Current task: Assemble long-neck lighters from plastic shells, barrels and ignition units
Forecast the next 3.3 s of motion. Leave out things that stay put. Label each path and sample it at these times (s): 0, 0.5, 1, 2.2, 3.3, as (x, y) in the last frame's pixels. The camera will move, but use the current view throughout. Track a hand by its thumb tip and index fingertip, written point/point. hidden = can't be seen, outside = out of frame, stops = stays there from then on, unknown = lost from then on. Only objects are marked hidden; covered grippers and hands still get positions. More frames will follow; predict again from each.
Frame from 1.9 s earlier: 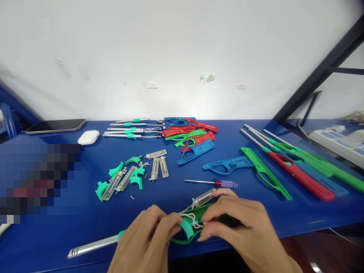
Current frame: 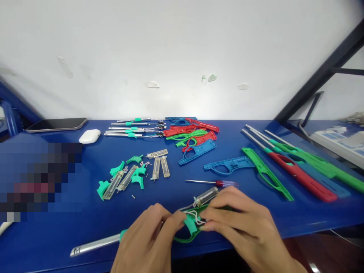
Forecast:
clear plastic gas tank: (206, 196) (206, 196) (206, 196) (202, 197) (211, 207)
left hand: (165, 228)/(182, 220) (157, 228)/(184, 214) (173, 234)/(183, 219) (165, 226)/(176, 209) (160, 223)/(173, 218)
right hand: (207, 221)/(200, 226) (205, 224)/(197, 224) (209, 225)/(196, 222) (204, 200)/(193, 191) (224, 215)/(206, 209)

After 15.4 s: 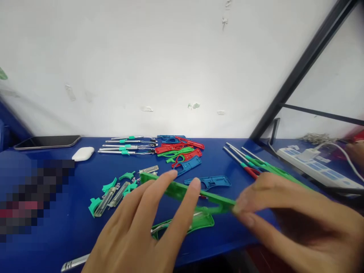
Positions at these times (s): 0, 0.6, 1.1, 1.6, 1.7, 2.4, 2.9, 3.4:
green lighter body with metal barrel: (165, 230) (165, 230) (165, 230) (159, 235) (160, 235) (162, 236) (162, 238) (167, 234)
green cover shell half: (191, 196) (171, 222) (188, 223) (181, 227) (181, 228) (180, 228) (184, 231) (187, 227)
left hand: (166, 223)/(191, 190) (164, 212)/(167, 203) unknown
right hand: (239, 208)/(243, 211) (184, 249)/(173, 189) (196, 234)/(184, 207) (188, 237)/(176, 215) (188, 237)/(176, 216) (192, 229)/(175, 212) (187, 235)/(185, 226) (195, 238)/(190, 222)

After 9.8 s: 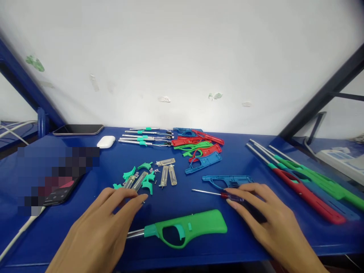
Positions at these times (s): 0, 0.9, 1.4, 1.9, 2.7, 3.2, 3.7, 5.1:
screwdriver with red and purple handle: (222, 195) (217, 194) (237, 183) (249, 185) (307, 196) (294, 197) (289, 197) (314, 200)
small silver screw: (143, 202) (153, 208) (205, 209) (208, 186) (217, 189) (216, 190) (220, 196) (224, 198)
left hand: (130, 207)/(149, 198) (143, 207)/(147, 203) (192, 215)/(205, 213) (196, 184)/(207, 190) (205, 186)/(220, 193) (206, 188)/(219, 194) (210, 193)/(221, 198) (220, 198)/(223, 192)
right hand: (233, 202)/(226, 192) (216, 196)/(209, 193) (241, 189)/(239, 186) unknown

